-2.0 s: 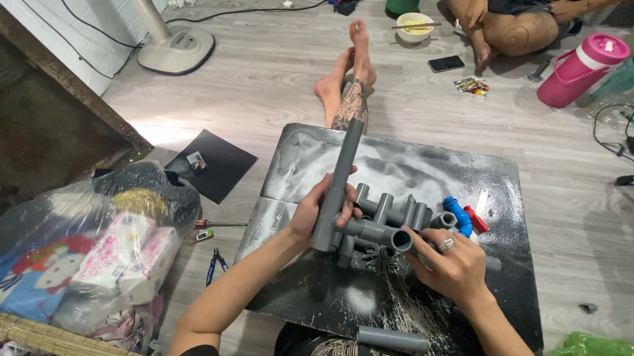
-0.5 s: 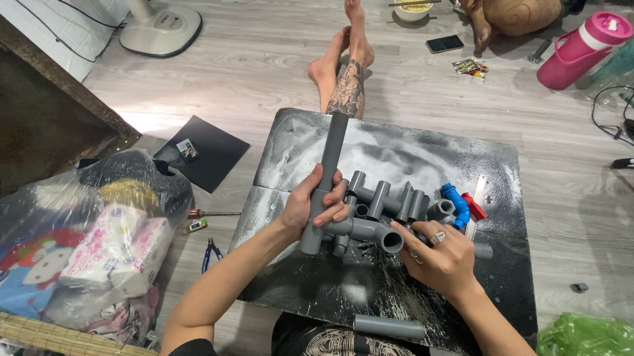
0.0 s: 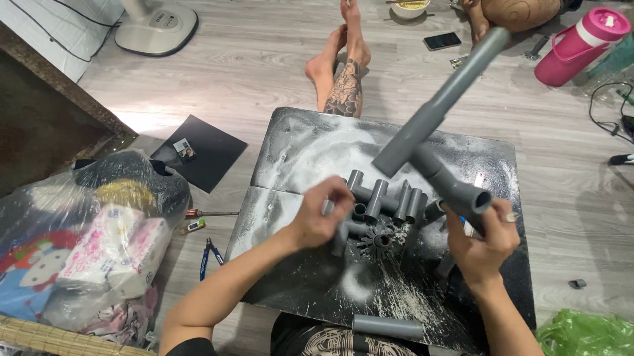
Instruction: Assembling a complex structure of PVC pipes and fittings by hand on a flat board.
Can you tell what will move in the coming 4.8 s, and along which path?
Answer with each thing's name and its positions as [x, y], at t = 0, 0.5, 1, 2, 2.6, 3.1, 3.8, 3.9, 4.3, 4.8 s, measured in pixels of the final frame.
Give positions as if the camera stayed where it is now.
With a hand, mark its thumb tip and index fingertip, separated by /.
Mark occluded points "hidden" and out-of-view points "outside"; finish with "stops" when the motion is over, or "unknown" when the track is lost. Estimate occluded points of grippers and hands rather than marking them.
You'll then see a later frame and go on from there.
large gray PVC pipe assembly with tee fittings: [436, 173] [494, 144] [475, 165] [466, 176] [484, 144] [416, 171] [401, 177] [395, 180] [373, 195] [378, 191]
short straight gray PVC pipe: [388, 326] [404, 326] [388, 290] [380, 283] [341, 175] [333, 162] [332, 168] [330, 170] [325, 177] [324, 177]
left hand: [355, 204]/[357, 200] [367, 322]/[403, 314] [368, 307]/[410, 284] [373, 287]/[368, 274] [341, 185]/[338, 166] [332, 170]/[329, 155] [343, 173]/[337, 151] [339, 172]/[328, 141] [346, 177]/[330, 164] [344, 180]/[335, 146]
right hand: [447, 200]/[463, 200] [503, 202]/[517, 172] [494, 211]/[503, 184] [466, 219]/[484, 204] [487, 205]/[495, 179] [434, 224]/[436, 199] [424, 228]/[428, 199] [419, 239]/[419, 201] [404, 250]/[403, 211] [409, 247]/[408, 207]

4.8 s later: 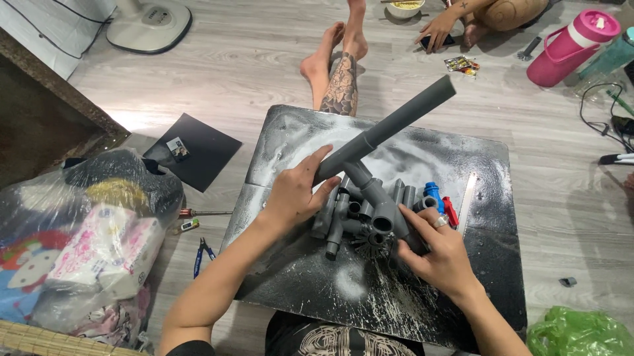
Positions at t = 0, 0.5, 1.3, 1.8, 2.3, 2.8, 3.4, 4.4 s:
large gray PVC pipe assembly with tee fittings: [371, 189] [375, 184] [374, 184] [492, 146] [404, 173] [381, 193] [381, 192] [464, 175]
short straight gray PVC pipe: [317, 175] [319, 172] [320, 170] [438, 114] [325, 175] [323, 184] [324, 183] [415, 147]
left hand: [337, 178]/[328, 144] [338, 178]/[330, 152] [338, 171]/[329, 142] [350, 186]/[347, 145] [304, 147]/[335, 139] [337, 178]/[346, 182] [338, 178]/[343, 184] [336, 182]/[338, 172]
right hand: [401, 245]/[401, 205] [402, 234]/[403, 202] [399, 237]/[403, 202] [477, 184]/[502, 173] [422, 216]/[430, 193] [409, 236]/[411, 202] [410, 239]/[410, 204] [459, 208]/[482, 208]

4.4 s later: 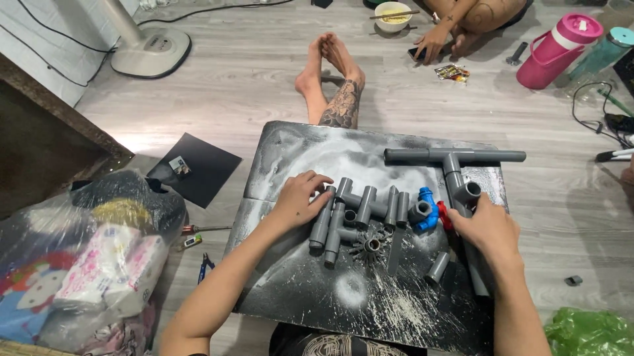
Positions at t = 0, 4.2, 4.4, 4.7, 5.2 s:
right hand: [453, 212]/[475, 211] outside/[606, 329] [517, 228]/[525, 222] [437, 208]/[448, 214] [431, 218]/[435, 213]

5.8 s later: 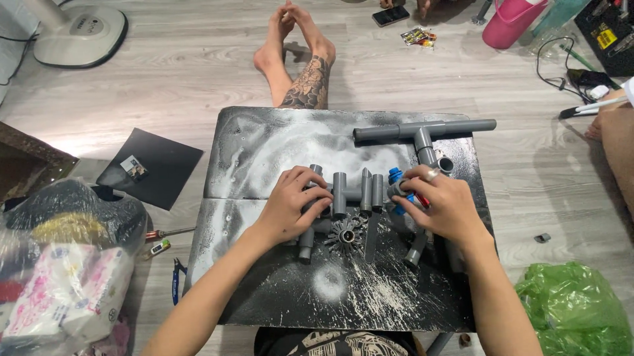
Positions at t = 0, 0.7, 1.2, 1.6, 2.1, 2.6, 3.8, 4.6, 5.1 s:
blue plastic tap with red handle: [401, 188] [401, 188] [398, 190] [402, 195] [367, 223] [373, 230] [361, 218] [363, 218] [366, 226]
gray PVC threaded adapter: [396, 190] [313, 191] [304, 176] [311, 192] [326, 229] [328, 230] [314, 214] [321, 224] [318, 221]
left hand: [331, 199]/[327, 199] [321, 197]/[313, 175] [309, 185]/[311, 160] [335, 207]/[325, 181] [348, 243]/[351, 219] [348, 242]/[351, 220] [339, 224]/[336, 202] [345, 231]/[344, 209] [343, 234]/[335, 214]
right hand: [398, 198]/[406, 193] [384, 210]/[381, 212] [392, 204]/[404, 185] [392, 199]/[394, 184] [369, 226]/[361, 224] [366, 243]/[370, 217] [367, 221]/[363, 201] [372, 226]/[391, 236] [369, 232]/[371, 209]

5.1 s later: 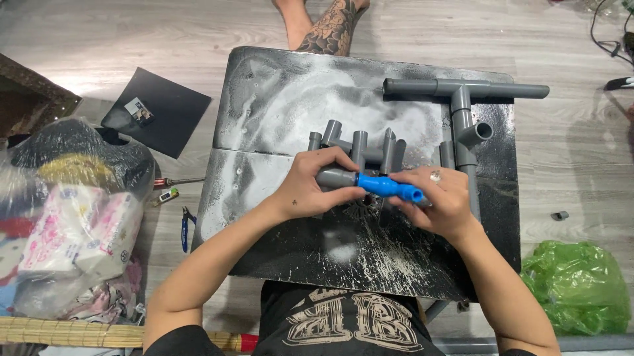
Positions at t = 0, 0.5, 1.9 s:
right hand: [390, 194]/[396, 171] [399, 185]/[394, 170] [410, 178]/[408, 138]

